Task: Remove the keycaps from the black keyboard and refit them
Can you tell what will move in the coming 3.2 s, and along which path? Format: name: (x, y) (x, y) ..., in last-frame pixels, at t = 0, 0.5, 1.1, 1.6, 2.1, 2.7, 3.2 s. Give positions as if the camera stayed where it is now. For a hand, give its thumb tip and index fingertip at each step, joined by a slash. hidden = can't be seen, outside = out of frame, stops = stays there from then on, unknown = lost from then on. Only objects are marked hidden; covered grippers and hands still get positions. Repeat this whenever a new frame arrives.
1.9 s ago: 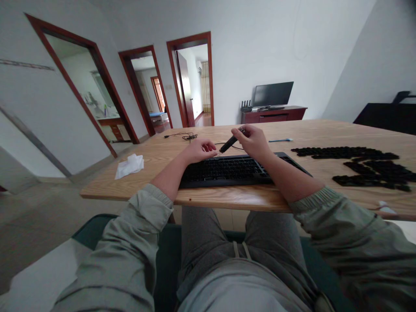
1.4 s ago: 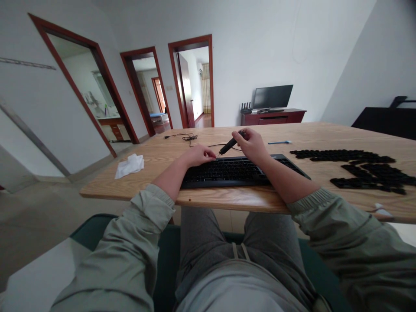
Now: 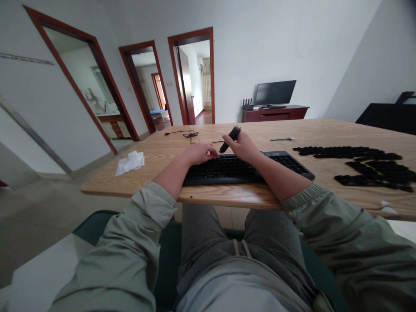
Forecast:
black keycap puller tool: (230, 140) (229, 140) (231, 139) (226, 137) (226, 136) (218, 135) (214, 135)
left hand: (215, 157)/(217, 158) (216, 157)/(219, 158) (223, 153)/(221, 144) (225, 151)/(220, 150) (225, 150)/(219, 149) (218, 147)/(219, 141) (216, 144)/(216, 143)
right hand: (222, 137)/(229, 143) (220, 141)/(225, 142) (222, 141)/(227, 139) (222, 157)/(225, 159) (223, 155)/(222, 157) (221, 154)/(222, 155) (220, 159)/(214, 157)

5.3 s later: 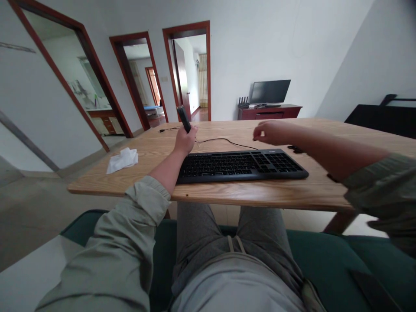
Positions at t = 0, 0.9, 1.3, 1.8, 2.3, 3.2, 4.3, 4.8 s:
black keycap puller tool: (185, 120) (187, 121) (192, 123) (202, 127) (219, 132) (221, 137) stops
black keycap: (263, 133) (344, 153) hidden hidden hidden hidden hidden hidden
left hand: (196, 127)/(195, 131) (198, 127)/(195, 133) (202, 137)/(198, 135) (209, 140)/(208, 141) (217, 149)/(213, 140) (209, 157)/(210, 156) (214, 155)/(208, 144) (217, 149)/(214, 144)
right hand: (257, 140)/(255, 141) (330, 147)/(344, 149) (275, 125)/(275, 127) (216, 149)/(214, 151) (211, 130)/(218, 131) (214, 132)/(222, 134) (218, 133)/(223, 133) (220, 146)/(217, 138)

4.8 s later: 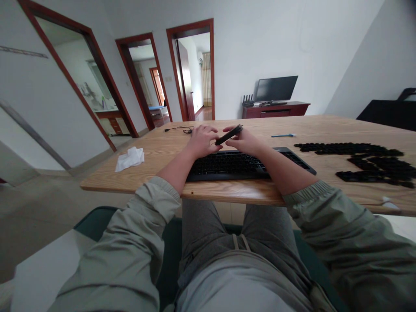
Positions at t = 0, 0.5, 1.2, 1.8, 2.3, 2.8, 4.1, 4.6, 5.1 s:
black keycap puller tool: (228, 135) (224, 132) (224, 136) (218, 135) (213, 133) (210, 129) (203, 122) (204, 121) (213, 133)
left hand: (222, 147)/(219, 142) (223, 145)/(214, 145) (219, 142)/(216, 141) (214, 142)/(211, 144) (212, 143)/(210, 147) (211, 138)/(208, 143) (208, 130)/(201, 138) (208, 131)/(201, 138) (207, 146)/(215, 137)
right hand: (225, 144)/(222, 136) (218, 151)/(216, 152) (217, 149)/(218, 152) (217, 150)/(218, 153) (217, 155)/(210, 152) (216, 154)/(210, 152) (350, 146)/(344, 146) (314, 127)/(316, 133) (211, 137)/(212, 138)

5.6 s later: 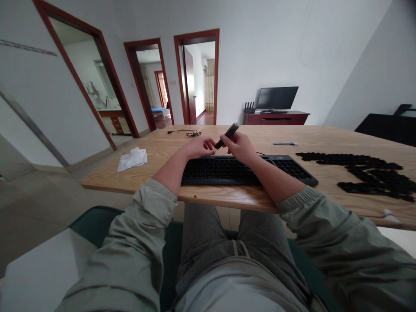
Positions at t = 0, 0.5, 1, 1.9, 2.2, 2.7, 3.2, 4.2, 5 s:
black keycap puller tool: (227, 136) (226, 137) (225, 138) (224, 138) (225, 138) (225, 137) (225, 138) (219, 138) (216, 136)
left hand: (215, 153)/(215, 149) (213, 155)/(211, 151) (212, 158)/(211, 155) (208, 160)/(211, 157) (209, 159)/(212, 156) (210, 159)/(212, 158) (210, 158)/(212, 159) (223, 150)/(216, 151) (221, 147)/(215, 151)
right hand: (220, 137)/(223, 143) (219, 138)/(222, 145) (217, 140)/(221, 145) (216, 140)/(220, 144) (218, 140)/(221, 144) (219, 139)/(221, 142) (219, 140)/(221, 144) (218, 157)/(214, 157) (218, 157)/(216, 159)

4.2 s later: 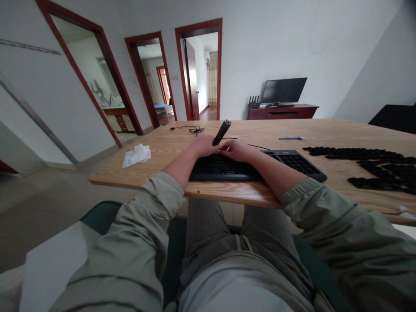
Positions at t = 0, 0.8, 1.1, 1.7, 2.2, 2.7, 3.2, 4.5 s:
black keycap puller tool: (222, 133) (219, 131) (220, 130) (210, 125) (212, 132) (209, 135) (212, 136) (228, 134)
left hand: (225, 145)/(218, 147) (223, 142)/(218, 147) (223, 143)/(218, 145) (214, 139)/(211, 144) (220, 144)/(217, 142) (217, 144)/(216, 139) (219, 146)/(219, 142) (224, 143)/(218, 141)

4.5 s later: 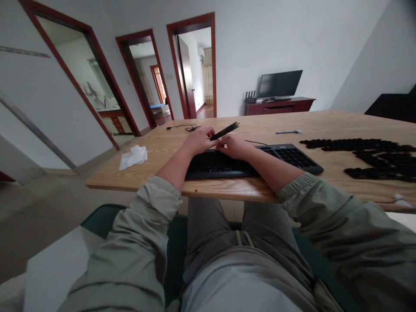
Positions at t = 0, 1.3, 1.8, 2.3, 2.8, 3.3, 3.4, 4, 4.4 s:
black keycap puller tool: (224, 131) (217, 135) (217, 135) (218, 145) (217, 145) (216, 142) (215, 141) (212, 137) (210, 135)
left hand: (221, 141)/(214, 139) (216, 147)/(213, 149) (214, 148)/(212, 149) stops

